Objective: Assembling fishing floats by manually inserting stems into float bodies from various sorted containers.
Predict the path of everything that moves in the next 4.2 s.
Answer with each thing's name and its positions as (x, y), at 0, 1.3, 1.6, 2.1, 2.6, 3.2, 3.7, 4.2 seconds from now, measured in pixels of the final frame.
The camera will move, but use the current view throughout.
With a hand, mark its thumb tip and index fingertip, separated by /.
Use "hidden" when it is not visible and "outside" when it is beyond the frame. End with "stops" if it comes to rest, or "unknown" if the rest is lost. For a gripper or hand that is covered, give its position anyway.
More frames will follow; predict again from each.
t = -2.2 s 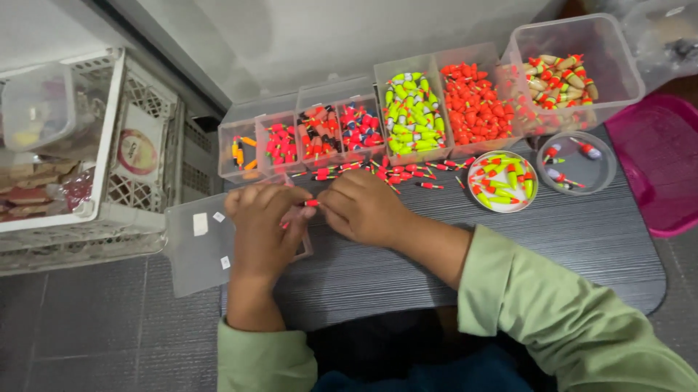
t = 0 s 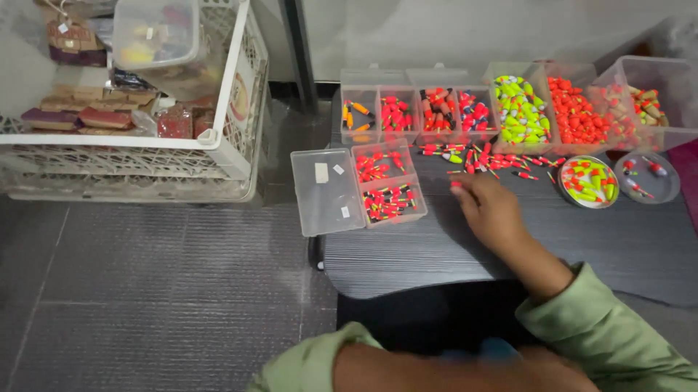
red and black fishing float: (456, 186) (516, 196) (509, 195) hidden hidden (459, 190) (480, 195) (477, 197)
left hand: outside/(595, 386) (415, 239)/(420, 235) (426, 240)/(427, 236) (430, 244)/(432, 240) (405, 235)/(401, 227) (449, 200)/(452, 207) (477, 189)/(474, 200) (478, 204)/(477, 198)
right hand: (454, 189)/(455, 182) (526, 206)/(522, 206) (519, 204)/(519, 204) (485, 173)/(489, 161) (473, 161)/(474, 159) (475, 193)/(472, 182) (488, 199)/(487, 195) (488, 201)/(487, 194)

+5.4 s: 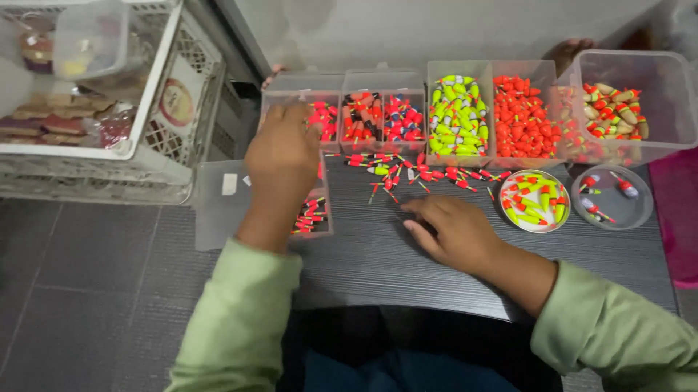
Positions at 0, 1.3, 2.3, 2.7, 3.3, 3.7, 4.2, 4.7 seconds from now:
slim red and black fishing float: hidden hidden hidden (376, 245) (376, 242) (376, 239) (322, 208) hidden
oval red fishing float: hidden hidden (429, 210) (429, 210) (429, 210) (429, 210) (416, 192) (410, 193)
left hand: (319, 134)/(312, 117) (365, 251)/(366, 236) (376, 250)/(373, 249) (369, 249)/(373, 244) (369, 247)/(372, 240) (372, 242)/(378, 236) (317, 224)/(321, 211) (373, 219)/(366, 194)
right hand: (408, 223)/(407, 205) (362, 172)/(367, 160) (382, 256)/(381, 244) (385, 247)/(385, 242) (388, 244)/(387, 236) (385, 242)/(389, 239) (414, 205)/(415, 189) (412, 204)/(415, 191)

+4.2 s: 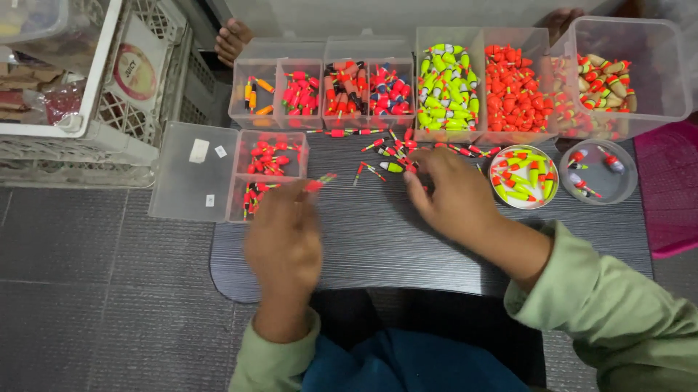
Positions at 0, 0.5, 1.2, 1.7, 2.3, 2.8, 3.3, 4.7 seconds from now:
oval red fishing float: (411, 169) (405, 170) (391, 202) (390, 200) (392, 203) (388, 200) hidden hidden
oval red fishing float: hidden hidden hidden hidden hidden hidden (426, 190) (403, 178)
left hand: (311, 202)/(314, 189) (370, 197)/(361, 170) (381, 206)/(382, 203) (382, 202)/(383, 201) (386, 201)/(385, 201) (379, 199)/(380, 197) (351, 175)/(347, 162) (390, 179)/(393, 181)
right hand: (410, 182)/(411, 165) (407, 181)/(411, 168) (389, 209)/(389, 193) (390, 211)/(390, 188) (391, 214)/(393, 192) (404, 194)/(401, 177) (431, 199)/(433, 186) (406, 186)/(406, 175)

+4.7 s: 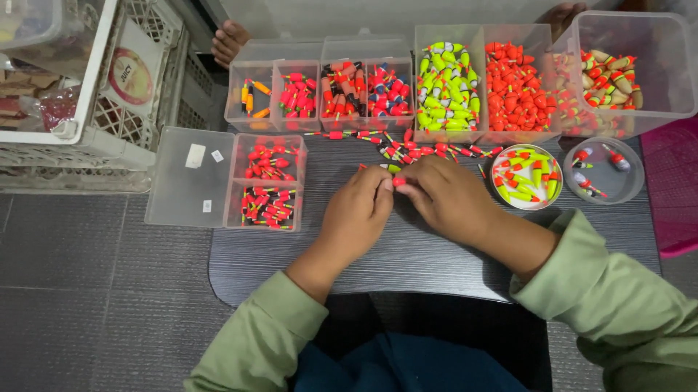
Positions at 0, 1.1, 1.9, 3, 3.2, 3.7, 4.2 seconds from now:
left hand: (386, 182)/(389, 184) (261, 163)/(247, 160) (403, 210)/(404, 211) (407, 207)/(405, 215) (401, 210)/(399, 212) (295, 165)/(281, 164) (307, 230)/(305, 202)
right hand: (402, 189)/(402, 177) (375, 151)/(386, 144) (425, 212)/(423, 202) (419, 216)/(421, 203) (428, 204)/(427, 190) (443, 190)/(437, 167) (433, 193)/(434, 180)

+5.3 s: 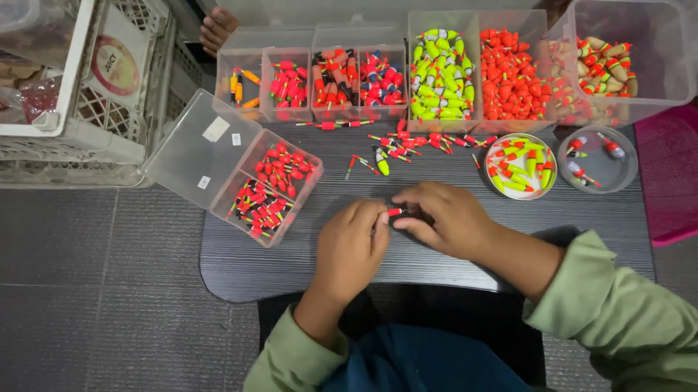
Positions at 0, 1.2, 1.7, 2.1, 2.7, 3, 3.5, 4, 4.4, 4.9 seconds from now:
small red and black fishing float: hidden hidden hidden hidden (421, 174) (412, 181) (395, 195) (375, 211) stops
left hand: (384, 213)/(386, 216) (251, 225)/(242, 228) (382, 223)/(386, 210) (374, 208)/(367, 184) (376, 207)/(369, 185) (377, 208)/(372, 186) (369, 207)/(371, 216) (369, 205)/(369, 212) (371, 210)/(374, 209) (370, 213)/(374, 208)
right hand: (398, 218)/(400, 207) (410, 171)/(417, 154) (408, 162)/(417, 146) (406, 161)/(417, 150) (422, 173)/(429, 172) (396, 178)/(401, 163) (378, 218)/(374, 202) (381, 218)/(388, 213) stops

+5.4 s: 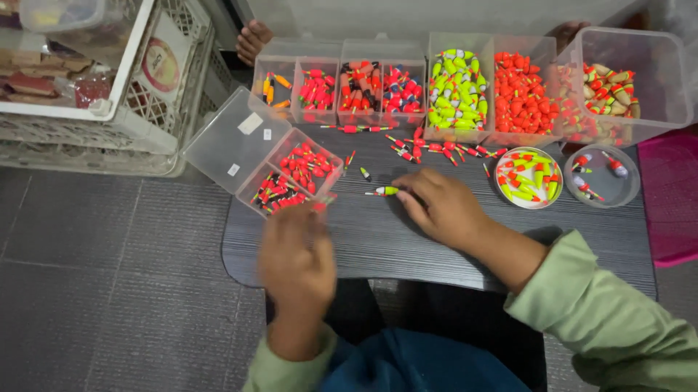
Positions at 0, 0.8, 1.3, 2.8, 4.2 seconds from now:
yellow and white float body: (387, 191) (435, 180) (435, 180) (378, 181) (394, 184)
left hand: (326, 219)/(324, 209) (364, 230)/(364, 215) (386, 212)/(378, 179) (380, 234)/(379, 216) (394, 241)/(394, 224)
right hand: (400, 198)/(396, 186) (499, 176)/(508, 163) (497, 187)/(498, 171) (457, 203)/(461, 178) (460, 179)/(453, 160)

